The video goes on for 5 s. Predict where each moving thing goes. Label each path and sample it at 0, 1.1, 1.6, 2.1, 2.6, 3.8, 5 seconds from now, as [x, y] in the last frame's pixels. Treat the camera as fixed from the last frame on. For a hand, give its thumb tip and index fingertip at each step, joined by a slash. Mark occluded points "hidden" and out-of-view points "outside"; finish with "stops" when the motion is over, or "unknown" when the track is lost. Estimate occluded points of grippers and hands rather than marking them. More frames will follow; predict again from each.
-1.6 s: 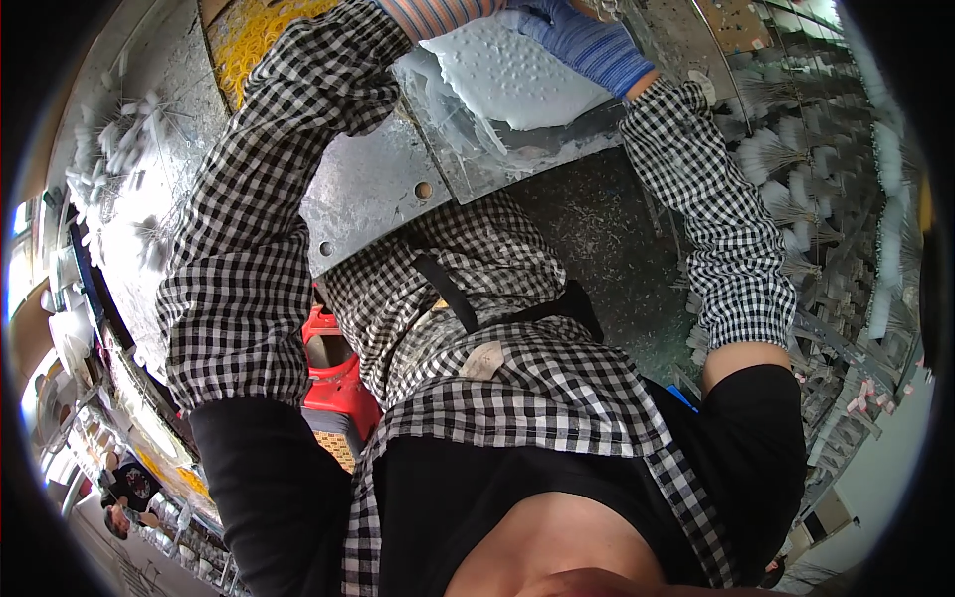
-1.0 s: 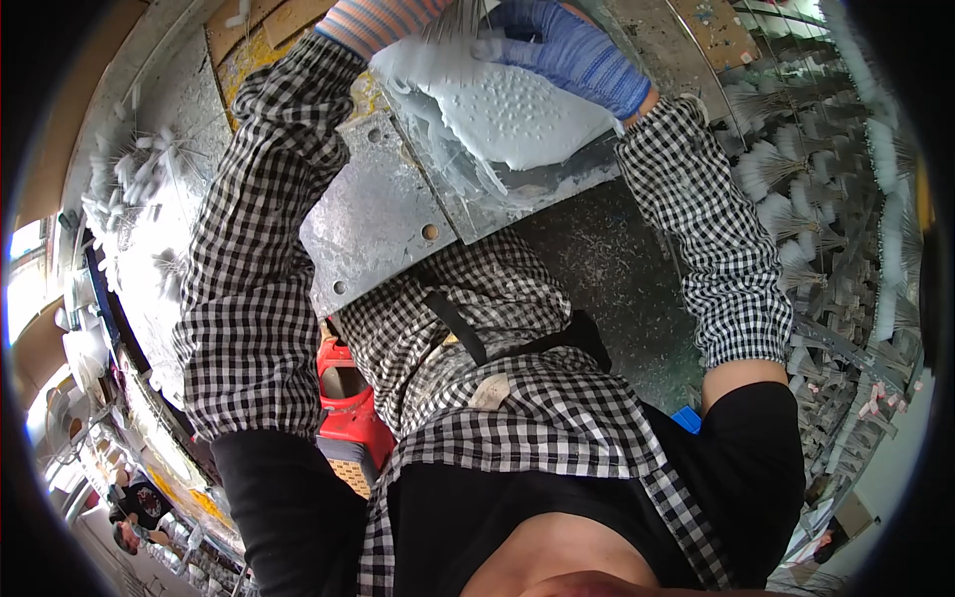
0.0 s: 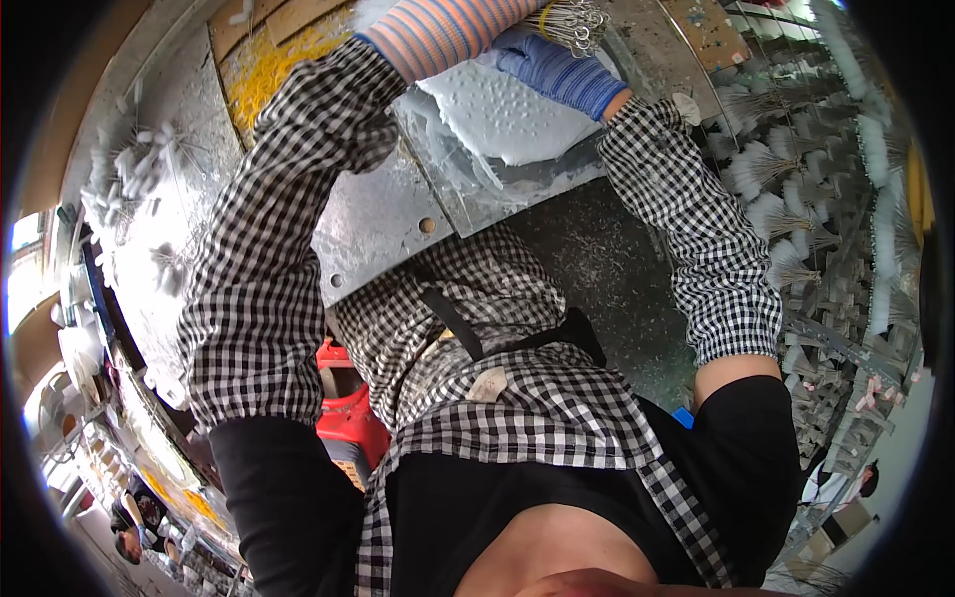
banded bundle of white wire brushes: [555, 24] [420, 48] [390, 62] [430, 66] hidden [404, 76] [540, 59]
left hand: [518, 6]/outside outside outside outside [498, 29]/[513, 2] outside [506, 34]/[539, 14]
right hand: [485, 60]/[484, 41] [499, 28]/[503, 5] [461, 49]/[483, 20] [477, 51]/[486, 34] [478, 68]/[473, 53] [474, 42]/[483, 24] [485, 67]/[483, 47]

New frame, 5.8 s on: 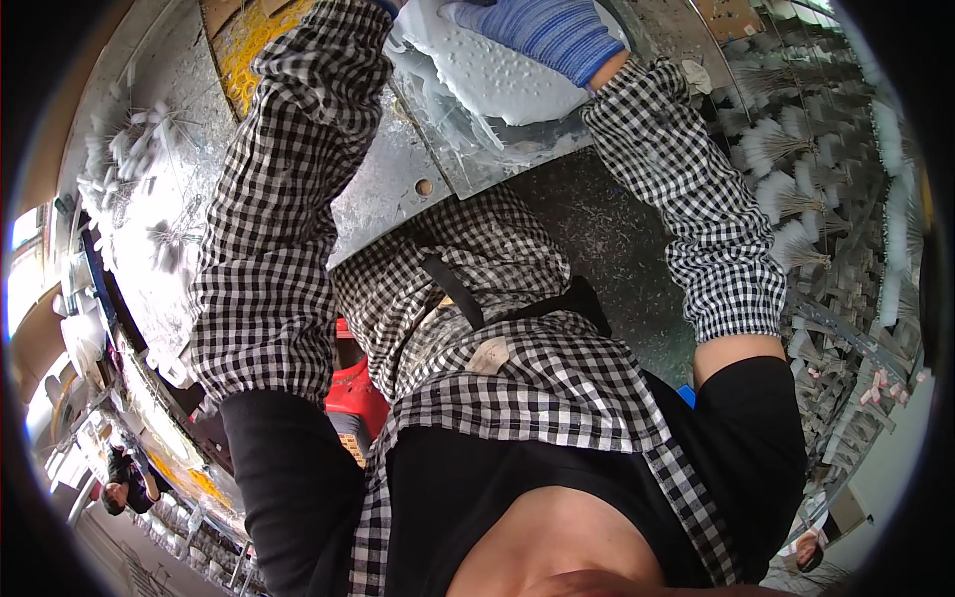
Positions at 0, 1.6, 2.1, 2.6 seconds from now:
banded bundle of white wire brushes: [422, 12] [335, 156] [348, 154] [346, 182]
left hand: outside [382, 189]/[380, 170] [355, 202]/[373, 172] [251, 193]/[315, 133]

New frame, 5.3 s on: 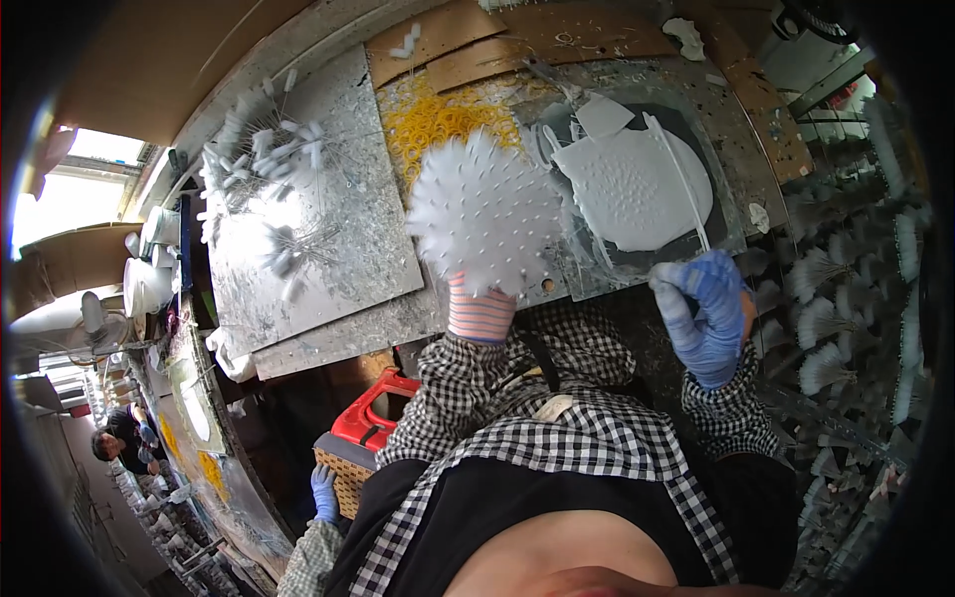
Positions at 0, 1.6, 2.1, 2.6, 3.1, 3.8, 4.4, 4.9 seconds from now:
banded bundle of white wire brushes: [482, 212] [555, 181] [635, 175] [631, 163] [565, 263] [272, 150] [261, 158] [286, 156]
left hand: [497, 253]/[497, 229] [580, 148]/[581, 129] [624, 172]/[638, 158] [620, 177]/[637, 148] [562, 216]/[593, 197] [236, 112]/[235, 103] [210, 110]/[209, 113] [233, 119]/[224, 129]
right hand: [659, 285]/[667, 272] [589, 200]/[592, 177] [602, 189]/[604, 162] [604, 194]/[607, 165] [704, 202]/[709, 177] [240, 21]/[234, 5] [222, 69]/[229, 58] [214, 76]/[217, 65]

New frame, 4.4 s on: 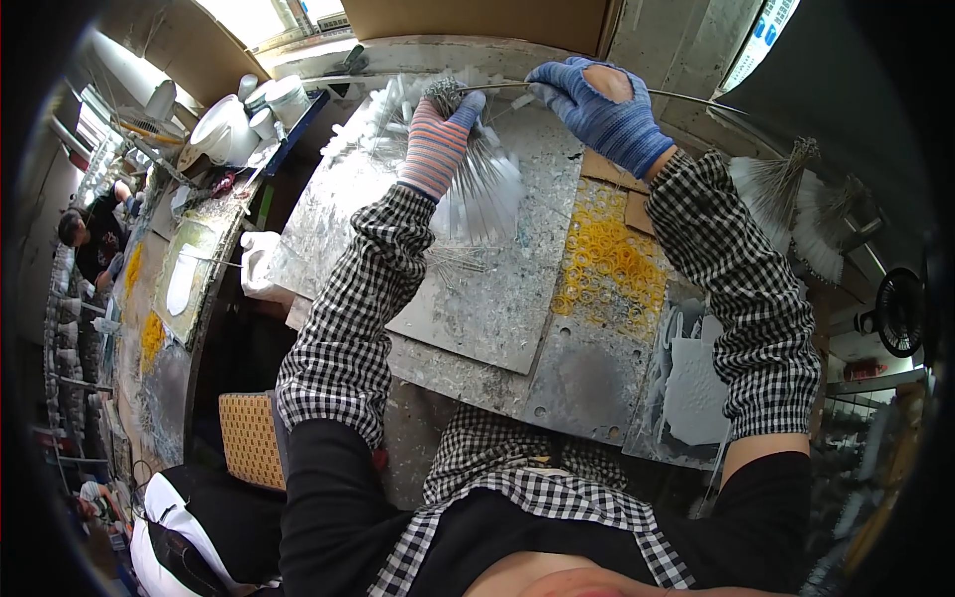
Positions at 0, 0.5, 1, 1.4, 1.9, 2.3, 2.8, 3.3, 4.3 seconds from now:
banded bundle of white wire brushes: [476, 169] [484, 179] [563, 181] [667, 152] [678, 172] stops
bunch of loose white wire brushes: [448, 266] [448, 266] [448, 266] [448, 266] [448, 266] [441, 252] [493, 207] [472, 253] [530, 246]
few white wire brushes: [625, 171] [625, 171] [625, 171] [625, 171] [625, 171] [625, 171] [625, 163] [591, 191] [593, 370]
long thin metal rod: [679, 96] [687, 96] [747, 115] hidden hidden hidden hidden hidden hidden
left hand: [483, 96]/[473, 94] [481, 117]/[460, 112] [542, 111]/[537, 84] [703, 103]/[701, 85] [442, 251]/[479, 209] [444, 257]/[456, 249] [475, 195]/[526, 174] [478, 258]/[490, 248] [543, 253]/[558, 231]
right hand: [537, 88]/[539, 80] [538, 94]/[538, 82] [555, 108]/[551, 90] [779, 133]/[783, 109] [783, 136]/[788, 102] [531, 200]/[550, 194] [619, 183]/[631, 183] [587, 213]/[602, 207] [623, 404]/[597, 408]

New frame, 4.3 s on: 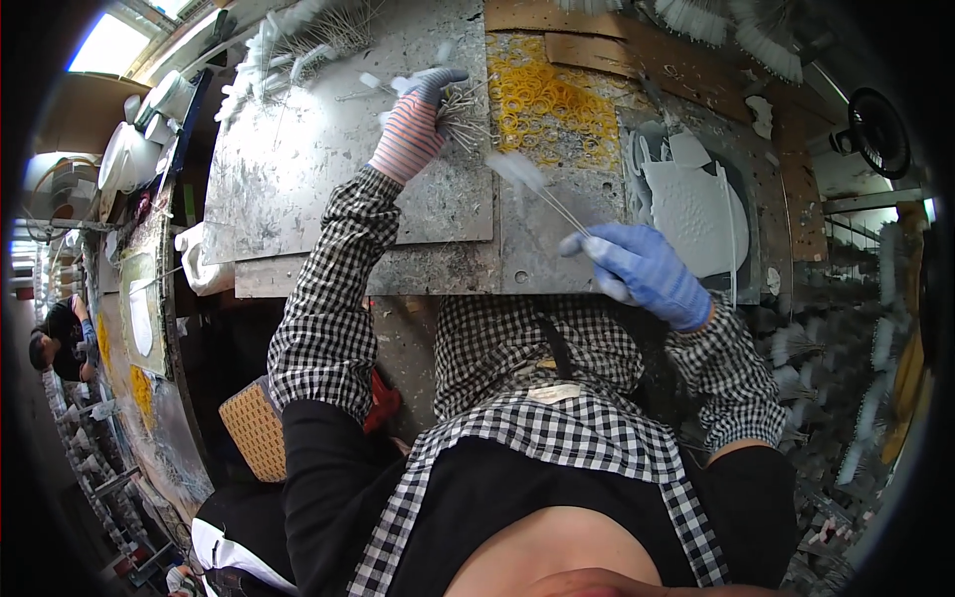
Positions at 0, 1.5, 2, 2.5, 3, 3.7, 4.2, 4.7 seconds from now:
bunch of loose white wire brushes: [436, 107] [455, 196] [486, 209] [580, 261] [508, 273] [416, 291] [382, 193] [402, 221]
left hand: [457, 116]/[464, 86] [448, 144]/[458, 133] [484, 136]/[498, 125] [591, 197]/[592, 171] [543, 216]/[545, 183] [369, 237]/[392, 206] [426, 168]/[428, 153] [398, 176]/[394, 158]
right hand: [598, 238]/[571, 254] [462, 169]/[460, 161] [580, 165]/[567, 147] [574, 142]/[534, 79] [467, 270]/[442, 236] [414, 88]/[403, 77] [233, 249]/[210, 221] [261, 238]/[264, 218]

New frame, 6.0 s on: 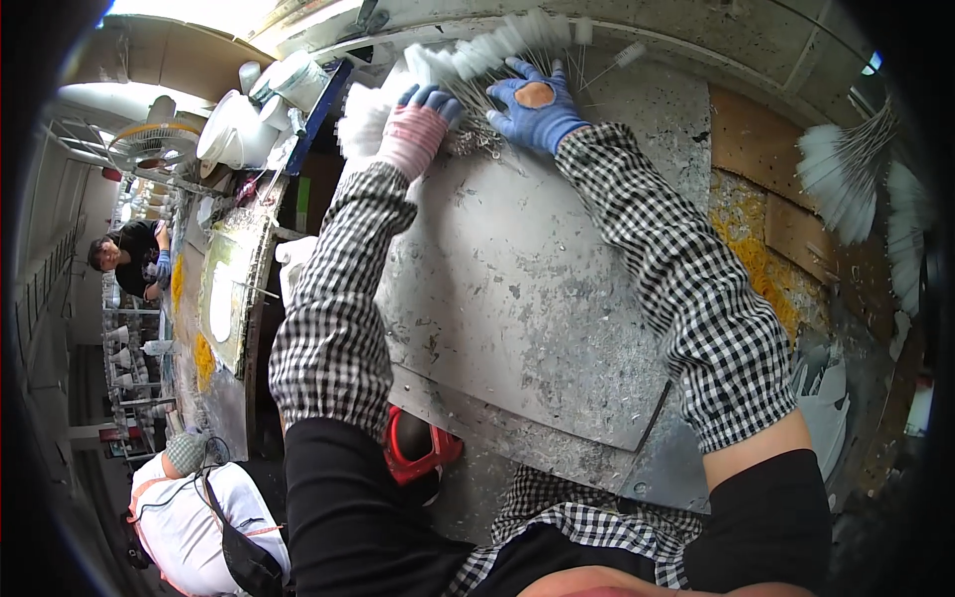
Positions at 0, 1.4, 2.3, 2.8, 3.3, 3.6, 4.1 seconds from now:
bunch of loose white wire brushes: [425, 127] [422, 342] [642, 486] [666, 446] [679, 483] [693, 451] [661, 428]
left hand: [448, 115]/[456, 103] [469, 341]/[480, 324] [724, 429]/[740, 407] [704, 447]/[708, 422] [716, 484]/[729, 460] [731, 474]/[735, 460] [721, 438]/[730, 419]
right hand: [491, 114]/[497, 86] [544, 244]/[527, 194] [609, 496]/[621, 424] [635, 467]/[707, 395] [658, 468]/[674, 444] [665, 448]/[673, 413] [614, 505]/[647, 407]

